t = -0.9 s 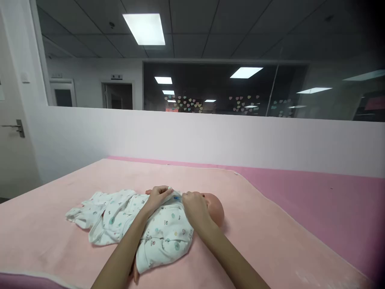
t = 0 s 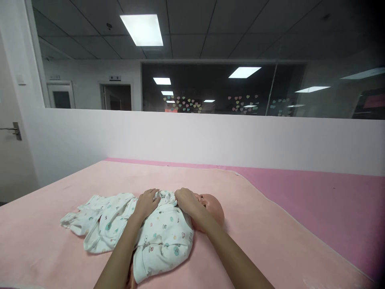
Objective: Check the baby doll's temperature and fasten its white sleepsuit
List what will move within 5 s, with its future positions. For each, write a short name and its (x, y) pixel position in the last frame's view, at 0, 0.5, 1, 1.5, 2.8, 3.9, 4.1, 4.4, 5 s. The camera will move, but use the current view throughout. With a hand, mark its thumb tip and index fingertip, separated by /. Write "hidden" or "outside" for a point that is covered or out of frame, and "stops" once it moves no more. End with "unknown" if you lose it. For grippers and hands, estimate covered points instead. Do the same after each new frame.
right hand: (174, 200)/(176, 198) (185, 208)/(185, 214) (210, 185)/(205, 186) (209, 193)/(203, 198) (209, 192)/(205, 188) (209, 194)/(207, 200) (210, 193)/(204, 191) (210, 192)/(207, 185) (210, 193)/(208, 200)

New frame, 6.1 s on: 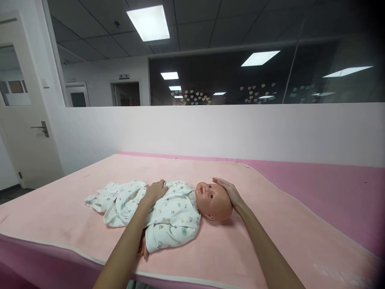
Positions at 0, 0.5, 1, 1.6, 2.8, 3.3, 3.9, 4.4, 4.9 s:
thermometer with blue tip: hidden hidden hidden hidden hidden hidden (189, 184) (180, 180) (181, 182)
left hand: (166, 186)/(166, 184) (166, 187)/(166, 184) (166, 187)/(166, 184) (167, 183)/(167, 184) (179, 184)/(180, 187) (179, 183)/(180, 186) (180, 190)/(182, 187) (168, 181)/(166, 178) (169, 184)/(168, 180)
right hand: (217, 181)/(213, 179) (217, 181)/(212, 180) (217, 181)/(212, 181) (217, 182)/(212, 182) (189, 196)/(186, 201) unknown

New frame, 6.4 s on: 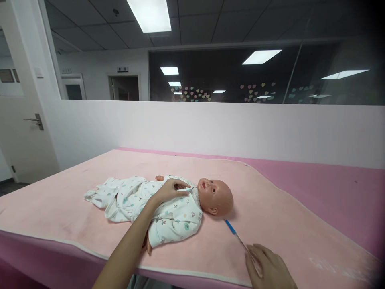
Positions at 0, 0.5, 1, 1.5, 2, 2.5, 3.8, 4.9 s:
left hand: (189, 194)/(192, 188) (188, 191)/(192, 187) (187, 189)/(192, 188) (187, 194)/(192, 188) (187, 192)/(190, 188) (187, 193)/(189, 191) (188, 197)/(189, 190) (170, 201)/(174, 191)

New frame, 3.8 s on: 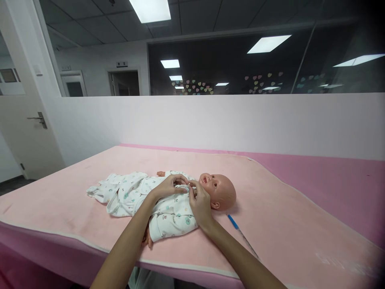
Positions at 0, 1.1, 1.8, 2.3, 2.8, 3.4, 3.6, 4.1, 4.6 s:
white patterned sleepsuit: (161, 203) (156, 201) (156, 201) (156, 200) (155, 200) (154, 197) (152, 200) stops
left hand: (188, 192)/(190, 184) (171, 195)/(174, 186) (171, 191)/(172, 190) (171, 187)/(174, 186) (170, 186)/(174, 188) (155, 176)/(159, 180) (156, 184)/(157, 190) (156, 186)/(157, 190) (157, 195)/(158, 190)
right hand: (192, 187)/(188, 183) (178, 188)/(177, 188) (178, 187)/(177, 189) (177, 186)/(178, 189) (176, 188)/(176, 190) (169, 186)/(169, 184) (158, 191)/(162, 191) stops

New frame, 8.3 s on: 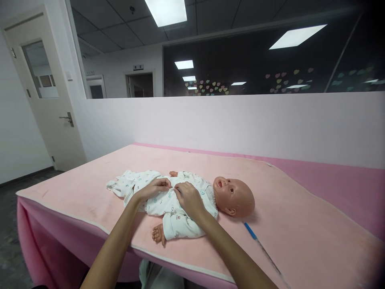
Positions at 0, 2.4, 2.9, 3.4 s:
thermometer with blue tip: (263, 248) (263, 248) (263, 248) (249, 207)

